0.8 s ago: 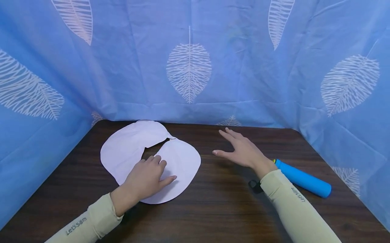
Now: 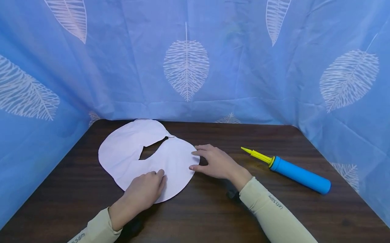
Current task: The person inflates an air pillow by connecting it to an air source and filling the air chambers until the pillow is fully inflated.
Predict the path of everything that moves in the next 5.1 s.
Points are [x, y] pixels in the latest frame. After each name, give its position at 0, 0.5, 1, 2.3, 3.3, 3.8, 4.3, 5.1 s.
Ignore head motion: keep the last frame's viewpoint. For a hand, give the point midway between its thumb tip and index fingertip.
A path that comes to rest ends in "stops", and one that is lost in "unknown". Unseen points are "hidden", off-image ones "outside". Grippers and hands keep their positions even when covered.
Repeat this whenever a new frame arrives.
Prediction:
pale pink U-shaped inflatable pillow: [135, 156] [131, 151] [131, 149] [129, 150] [125, 150] [126, 151] [126, 153] [130, 153]
blue hand pump with yellow nozzle: [288, 169] [288, 169] [288, 169] [288, 169] [288, 169] [288, 169] [281, 163] [275, 162]
right hand: [195, 161] [167, 179] [163, 176] [163, 178] [180, 175] [249, 151] [276, 157] [269, 157]

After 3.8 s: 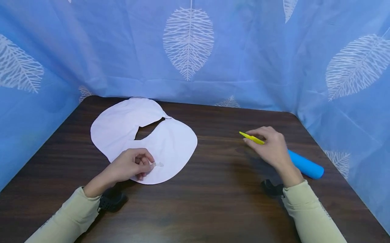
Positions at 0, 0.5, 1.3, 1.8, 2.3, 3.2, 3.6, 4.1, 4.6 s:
pale pink U-shaped inflatable pillow: [131, 135] [131, 135] [132, 135] [133, 132] [136, 129] stops
blue hand pump with yellow nozzle: [292, 158] [281, 151] [275, 149] [261, 149] [256, 149] [246, 149] [244, 150] [238, 152] [228, 156]
left hand: [157, 167] [157, 167] [162, 163] [167, 158] [176, 152] [179, 152] stops
right hand: [249, 138] [275, 145] [268, 144] [253, 146] [248, 147] [239, 147] [238, 148] [233, 151] [223, 154]

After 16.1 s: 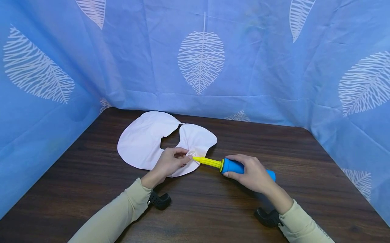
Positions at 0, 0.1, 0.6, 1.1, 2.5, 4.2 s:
blue hand pump with yellow nozzle: [233, 167] [233, 167] [233, 167] [233, 166] [247, 164] [264, 165]
right hand: [231, 165] [231, 165] [230, 165] [230, 165] [247, 165] [269, 165]

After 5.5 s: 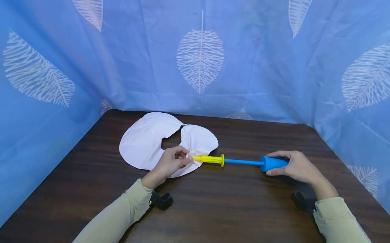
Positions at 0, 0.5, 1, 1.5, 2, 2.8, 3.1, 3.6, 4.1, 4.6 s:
blue hand pump with yellow nozzle: [266, 164] [266, 165] [266, 165] [256, 166] [250, 167] [247, 167] [240, 166] [236, 165] stops
right hand: [271, 163] [270, 164] [270, 164] [259, 166] [250, 167] [250, 167] [243, 166] [238, 166] [236, 166] [241, 166]

